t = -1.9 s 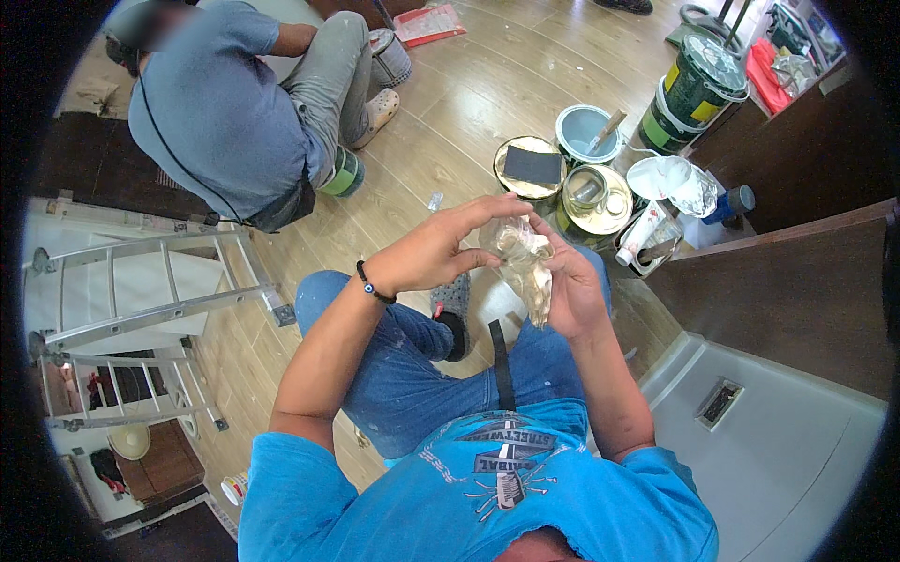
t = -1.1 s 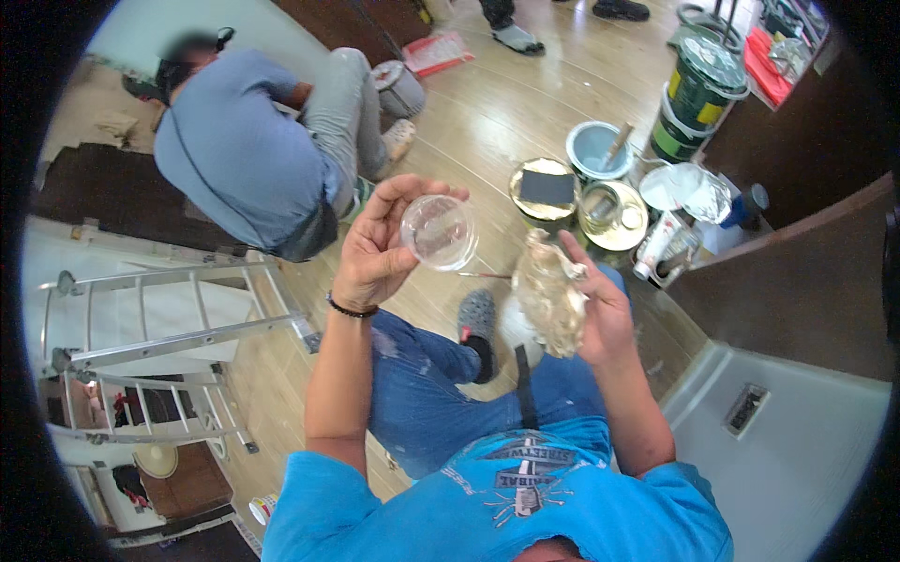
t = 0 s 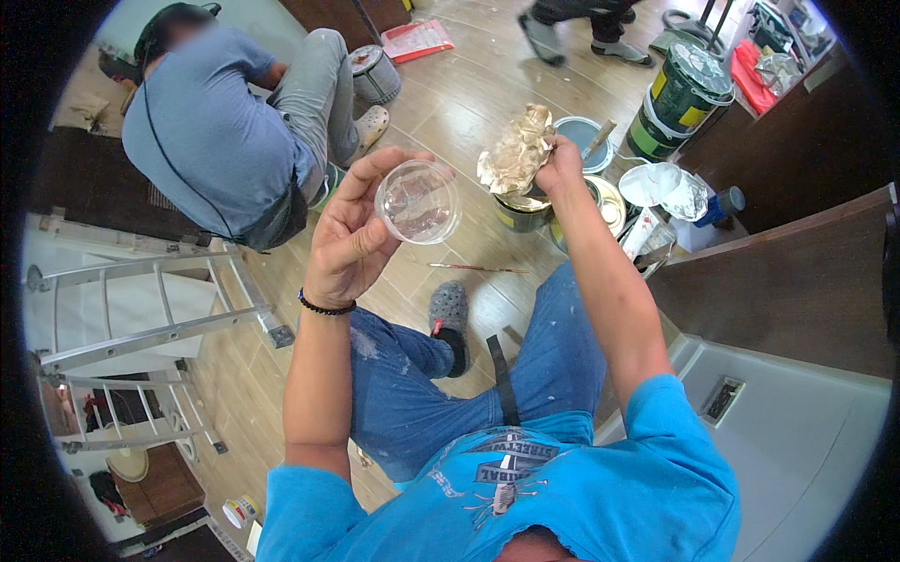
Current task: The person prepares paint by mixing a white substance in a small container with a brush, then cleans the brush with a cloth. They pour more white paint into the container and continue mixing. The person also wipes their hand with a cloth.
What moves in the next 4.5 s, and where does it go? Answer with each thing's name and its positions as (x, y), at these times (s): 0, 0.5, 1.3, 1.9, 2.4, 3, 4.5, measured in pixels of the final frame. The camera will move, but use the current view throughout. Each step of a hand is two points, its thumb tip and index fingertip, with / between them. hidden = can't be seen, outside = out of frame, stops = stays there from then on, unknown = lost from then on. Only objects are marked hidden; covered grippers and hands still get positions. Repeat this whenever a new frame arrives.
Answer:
small clear plastic cup: (419, 202) (418, 218) (403, 168) (498, 198) (543, 232) (593, 308) (612, 384)
brown-stained round cloth: (516, 152) (554, 122) (557, 132) (586, 145) stops
left hand: (382, 230)/(396, 142) (382, 243)/(398, 160) (381, 193)/(384, 132) (459, 230)/(449, 148) unknown
right hand: (544, 135)/(531, 121) (577, 111)/(567, 101) (564, 138)/(567, 123) (474, 237)/(510, 162) (522, 256)/(550, 209) (563, 326)/(604, 285) (575, 394)/(634, 367)

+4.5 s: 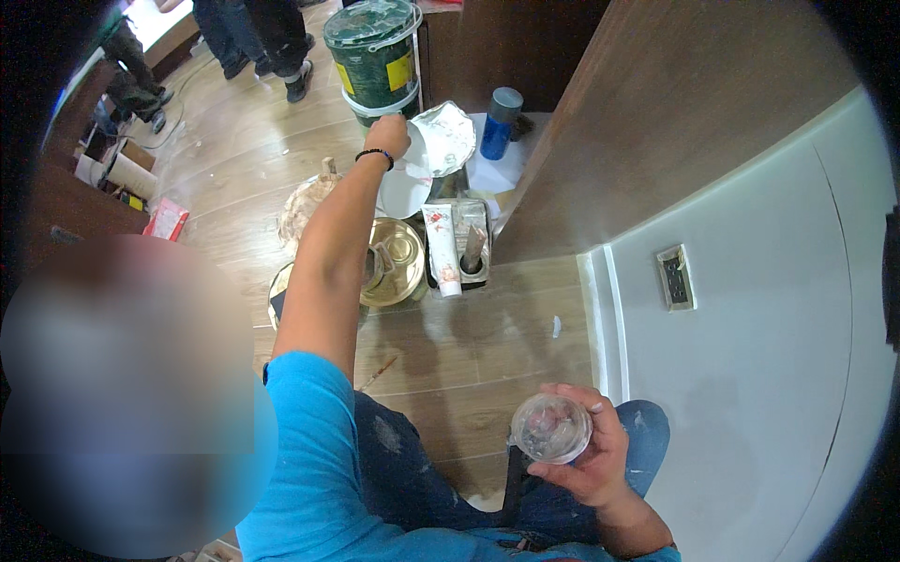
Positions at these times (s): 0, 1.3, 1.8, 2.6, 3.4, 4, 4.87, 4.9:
small clear plastic cup: (550, 429) (413, 258) (390, 266) (375, 265) (385, 272) (383, 277) (382, 286) (382, 286)
white paint can with attached lid: (418, 169) (373, 55) (305, 93) (282, 24) hidden hidden hidden hidden
left hand: (401, 133)/(399, 132) (330, 8)/(325, 16) (286, 27)/(282, 22) outside outside outside unknown
right hand: (522, 474)/(556, 389) (396, 290)/(434, 217) (369, 298)/(383, 228) (349, 305)/(373, 209) (363, 315)/(376, 212) (362, 324)/(367, 220) (356, 327)/(363, 231) (356, 327)/(364, 230)

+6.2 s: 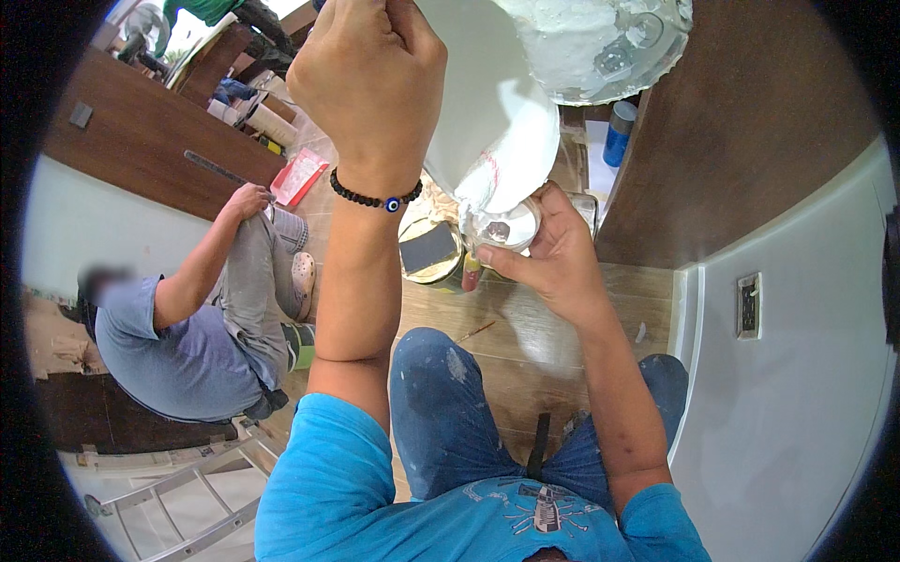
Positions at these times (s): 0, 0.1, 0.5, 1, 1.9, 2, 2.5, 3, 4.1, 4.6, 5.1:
small clear plastic cup: (506, 226) (507, 226) (505, 227) (502, 226) (500, 226) (497, 225) (513, 219) (571, 189) (536, 198) (539, 201) (532, 203)
white paint can with attached lid: (499, 108) (500, 108) (498, 107) (491, 107) (478, 107) (472, 108) (471, 113) (458, 115) (353, 248) (374, 252) (381, 249)
left hand: outside outside outside outside (408, 20)/(401, 12) (405, 25)/(398, 15) (403, 49)/(401, 46) (392, 63)/(389, 60) (327, 208)/(323, 202) (375, 221)/(369, 220) (375, 224)/(377, 222)
right hand: (479, 248)/(501, 194) (479, 248)/(501, 195) (475, 249)/(498, 200) (475, 251)/(494, 195) (473, 256)/(499, 194) (471, 257)/(497, 196) (492, 254)/(513, 190) (548, 219)/(574, 157) (517, 228)/(538, 166) stops

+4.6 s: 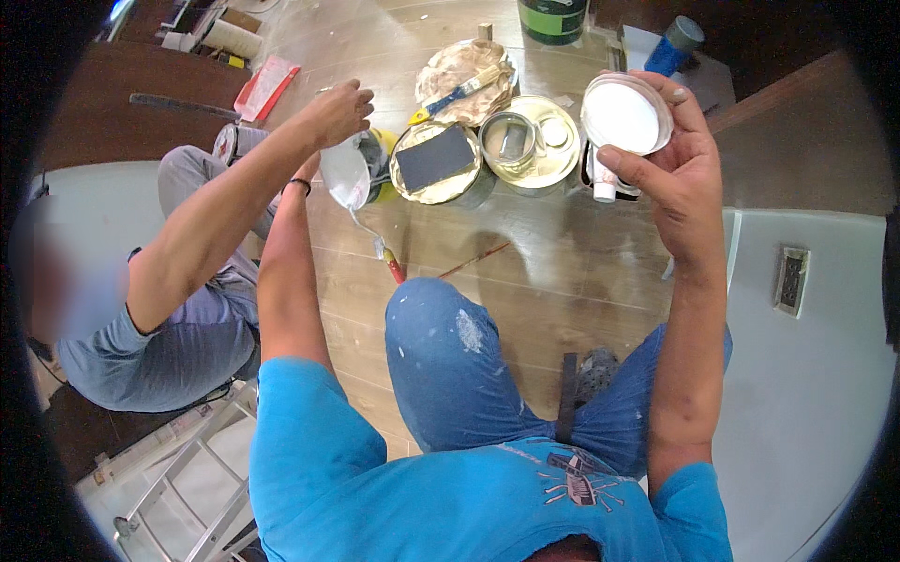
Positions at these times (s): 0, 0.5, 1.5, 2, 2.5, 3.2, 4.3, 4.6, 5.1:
small clear plastic cup: (626, 115) (610, 115) (570, 117) (494, 129) (421, 287) (361, 376) (468, 211) (472, 191) hidden
thin red paintbrush: (474, 260) (474, 260) (474, 260) (474, 260) (474, 260) hidden (436, 281) (430, 273) (387, 473)
left hand: (356, 127)/(349, 127) (356, 130)/(358, 128) (389, 244)/(393, 227) (384, 320)/(391, 297) (362, 413)/(352, 360) (322, 457)/(335, 430) (450, 274)/(450, 269) (442, 277)/(445, 267) (414, 469)/(426, 459)
right hand: (596, 156)/(627, 75) (586, 153)/(611, 72) (548, 159)/(571, 77) (480, 182)/(490, 83) (427, 343)/(389, 236) (381, 420)/(324, 343) (458, 273)/(455, 145) (452, 253)/(467, 121) unknown

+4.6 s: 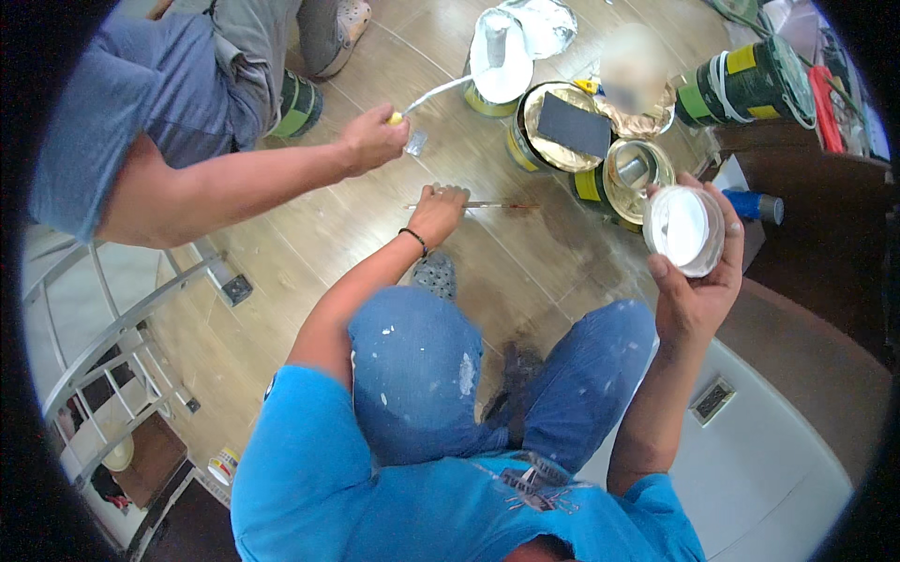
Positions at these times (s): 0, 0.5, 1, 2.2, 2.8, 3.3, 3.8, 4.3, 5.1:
small clear plastic cup: (683, 229) hidden hidden hidden hidden hidden hidden outside outside
thin red paintbrush: (474, 205) (342, 370) (281, 492) (343, 546) outside (224, 550) outside outside (196, 545)
left hand: (454, 208)/(460, 200) (324, 381)/(338, 374) (299, 505)/(301, 494) (331, 530)/(336, 522) (248, 552)/(257, 547) (223, 545)/(228, 541) outside outside (174, 508)/(180, 505)

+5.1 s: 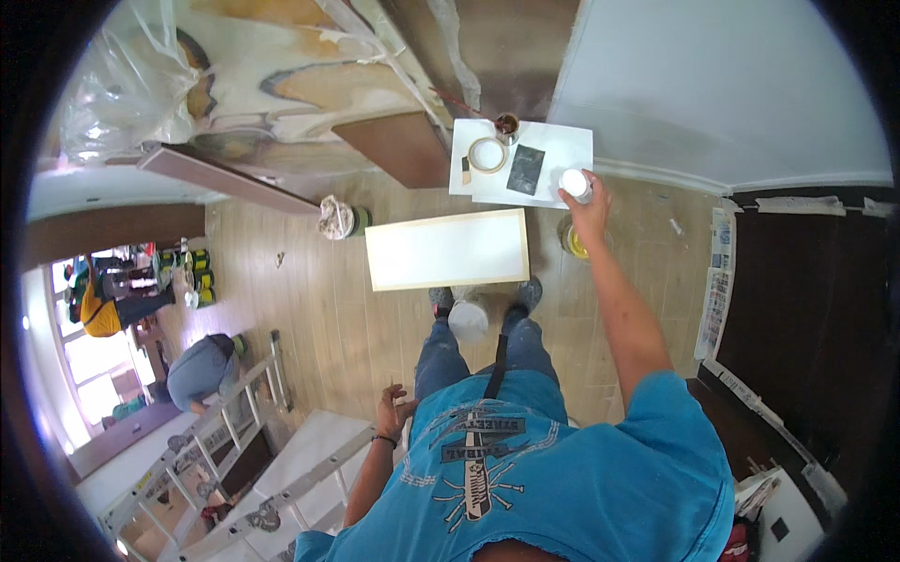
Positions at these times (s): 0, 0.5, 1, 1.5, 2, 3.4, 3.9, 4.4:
thin red paintbrush: (386, 356) (404, 397) (368, 367) (360, 294) (357, 275) (347, 272) (313, 228) (303, 229)
white lidded paint bucket: (468, 319) (468, 319) (468, 319) (473, 320) (477, 347) hidden hidden (469, 331)
crumpled white rag: (335, 216) (335, 216) (335, 216) (335, 216) (335, 216) (335, 216) (335, 216) (317, 229)
left hand: (416, 400)/(398, 383) (423, 423)/(407, 401) (381, 360)/(372, 352) (368, 282)/(361, 277) (360, 252)/(354, 244) (338, 251)/(348, 236) (317, 222)/(305, 221) (302, 225)/(298, 223)
right hand: (560, 192)/(583, 171) (555, 190)/(578, 165) (545, 251)/(558, 240) (479, 322)/(482, 304) (490, 356)/(487, 337) (444, 295)/(443, 278) (449, 282)/(447, 267) (449, 276)/(448, 263)

